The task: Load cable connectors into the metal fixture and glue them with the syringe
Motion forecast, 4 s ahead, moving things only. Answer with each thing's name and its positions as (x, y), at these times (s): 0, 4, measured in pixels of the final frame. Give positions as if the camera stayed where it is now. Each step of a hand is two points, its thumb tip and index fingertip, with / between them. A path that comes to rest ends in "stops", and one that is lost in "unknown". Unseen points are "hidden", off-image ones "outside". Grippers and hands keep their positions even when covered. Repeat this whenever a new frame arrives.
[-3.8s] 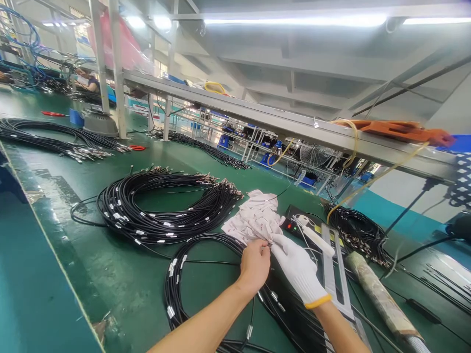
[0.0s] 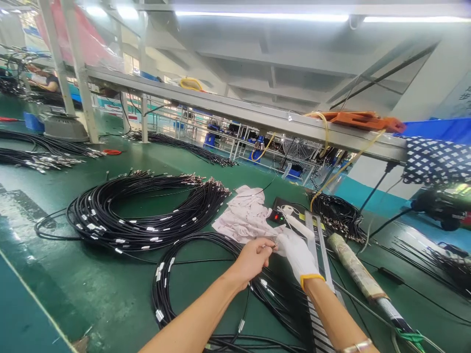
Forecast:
right hand: (280, 238)/(274, 234) (316, 327)/(300, 307)

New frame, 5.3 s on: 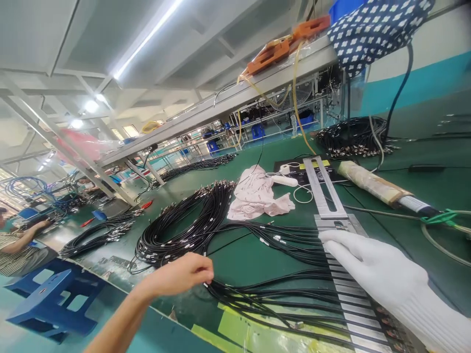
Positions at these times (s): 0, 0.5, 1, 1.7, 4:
black cable with metal connectors: (177, 257) (180, 244) (180, 243) (188, 251) (191, 261)
left hand: (211, 272)/(202, 282) (244, 253)/(232, 258) (235, 238)/(239, 240) (241, 244)/(246, 246) (239, 212)/(237, 218)

